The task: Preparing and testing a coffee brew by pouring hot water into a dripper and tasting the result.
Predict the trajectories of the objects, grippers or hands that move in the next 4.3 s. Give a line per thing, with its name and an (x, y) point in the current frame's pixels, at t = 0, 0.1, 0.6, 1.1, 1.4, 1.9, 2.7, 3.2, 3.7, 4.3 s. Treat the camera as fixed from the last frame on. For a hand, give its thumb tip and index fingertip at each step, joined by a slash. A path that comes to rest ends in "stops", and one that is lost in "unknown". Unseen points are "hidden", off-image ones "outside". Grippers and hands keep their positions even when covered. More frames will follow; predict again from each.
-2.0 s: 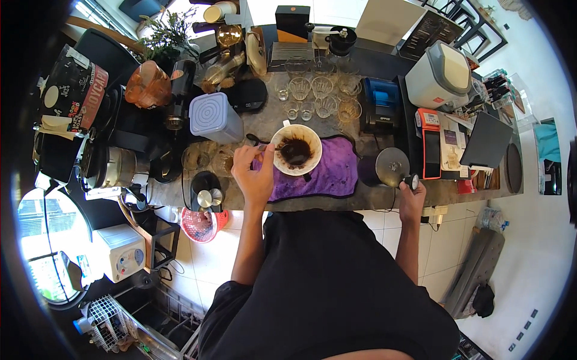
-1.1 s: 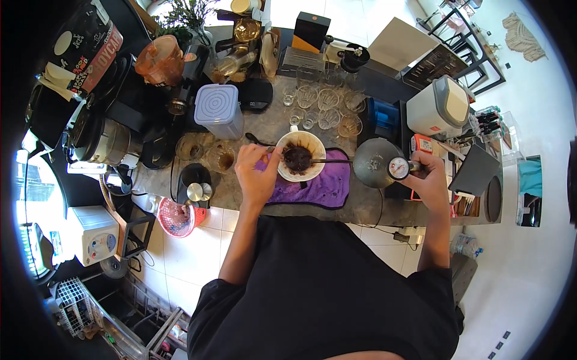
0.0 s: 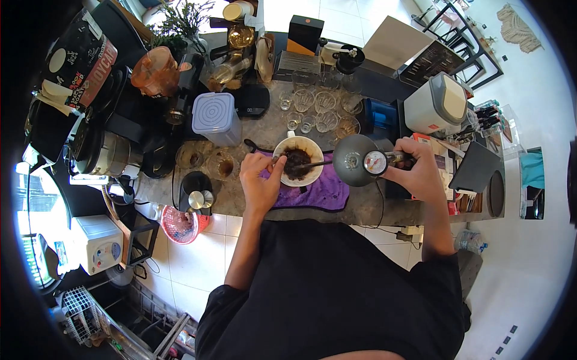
black gooseneck kettle with thermometer: (359, 160) (357, 156) (366, 166) (370, 164) (379, 173) (383, 185) (370, 198) (377, 204) (383, 202) (369, 215)
left hand: (283, 159)/(275, 167) (282, 159)/(275, 168) (279, 157)/(273, 163) (282, 158)/(274, 163) (280, 159)/(275, 160) (281, 154)/(277, 153) (281, 155)/(278, 155) (283, 155)/(281, 153) (280, 156)/(278, 155) (280, 156)/(277, 148)
right hand: (379, 173)/(400, 165) (377, 170)/(398, 163) (382, 179)/(404, 171) (383, 181)/(406, 173) (390, 191)/(413, 186) (393, 207)/(418, 207) (381, 223)/(405, 229) (386, 229)/(407, 235) (392, 226)/(412, 227) (379, 237)/(386, 239)

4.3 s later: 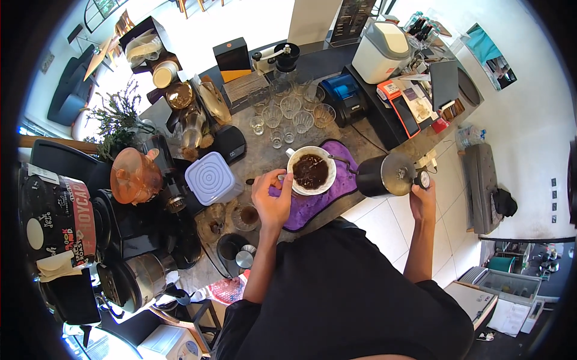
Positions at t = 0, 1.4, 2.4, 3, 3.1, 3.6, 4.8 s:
black gooseneck kettle with thermometer: (388, 175) (378, 158) stops
metal spoon: (286, 175) (283, 177) (279, 173) (314, 146) (314, 148) (311, 154) (309, 154)
left hand: (289, 176)/(282, 172) (313, 196)/(293, 176) (307, 192)/(291, 174) (317, 196)/(291, 169) (316, 196)/(290, 169) (315, 197)/(278, 187) (310, 196)/(281, 183)
right hand: (409, 185)/(414, 184) (391, 166)/(391, 168) (293, 184)/(288, 170) (313, 149)/(316, 144) (316, 153)/(317, 144) (321, 153)/(321, 151) (318, 142)/(324, 149)

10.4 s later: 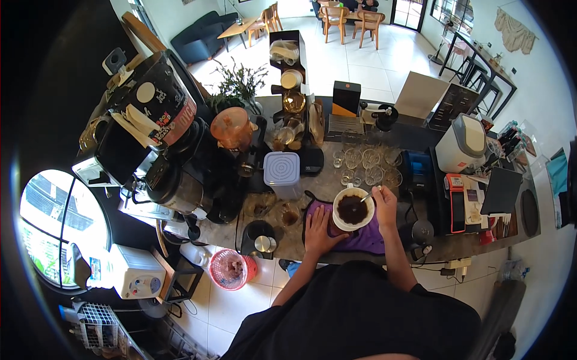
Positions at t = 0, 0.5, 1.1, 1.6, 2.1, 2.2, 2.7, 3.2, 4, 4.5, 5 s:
metal spoon: (366, 196) (367, 200) (371, 206) (374, 202) (375, 207) (376, 207) (375, 208) (373, 208) (371, 211) stops
right hand: (374, 188)/(374, 197) (372, 196)/(374, 200) (364, 205)/(371, 201) (374, 205)/(377, 202) (375, 211)/(379, 207) (375, 211)/(380, 206) (376, 209)/(379, 209) (376, 208)/(377, 210) (376, 206)/(376, 215) stops

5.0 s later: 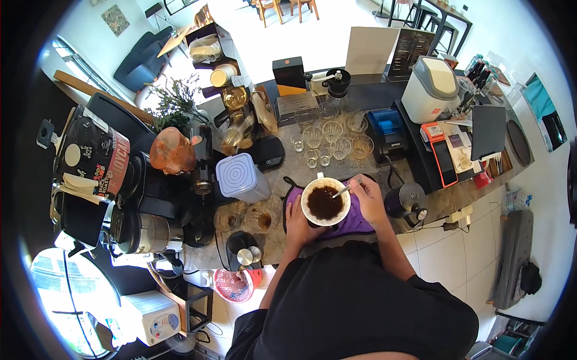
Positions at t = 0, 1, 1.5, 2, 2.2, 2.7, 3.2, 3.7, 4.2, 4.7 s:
right hand: (351, 181)/(351, 191) (354, 182)/(348, 188) (354, 184)/(352, 186) (529, 300)/(561, 249) (526, 292)/(547, 265) unknown

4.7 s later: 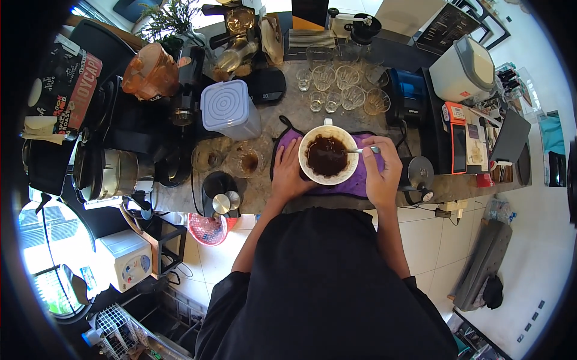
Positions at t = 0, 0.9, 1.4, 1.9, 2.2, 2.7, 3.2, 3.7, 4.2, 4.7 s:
white coffee dripper with filter and grounds: (328, 155) (328, 155) (328, 155) (328, 156) (328, 157) (326, 154) (326, 154) (327, 154) (327, 154) (286, 161)
metal spoon: (360, 151) (357, 148) (357, 149) (358, 145) (358, 144) (354, 144) (355, 144) (355, 145) (355, 145) (321, 143)
left hand: (317, 179)/(306, 144) (317, 180)/(306, 145) (317, 179)/(306, 144) (319, 180)/(306, 143) (318, 183)/(298, 147) (295, 187)/(288, 176) (275, 189)/(273, 185) stops
right hand: (365, 150)/(366, 147) (371, 145)/(365, 146) (372, 145)/(366, 149) (336, 171)/(368, 125) (321, 181)/(373, 121) (325, 178)/(369, 114) unknown

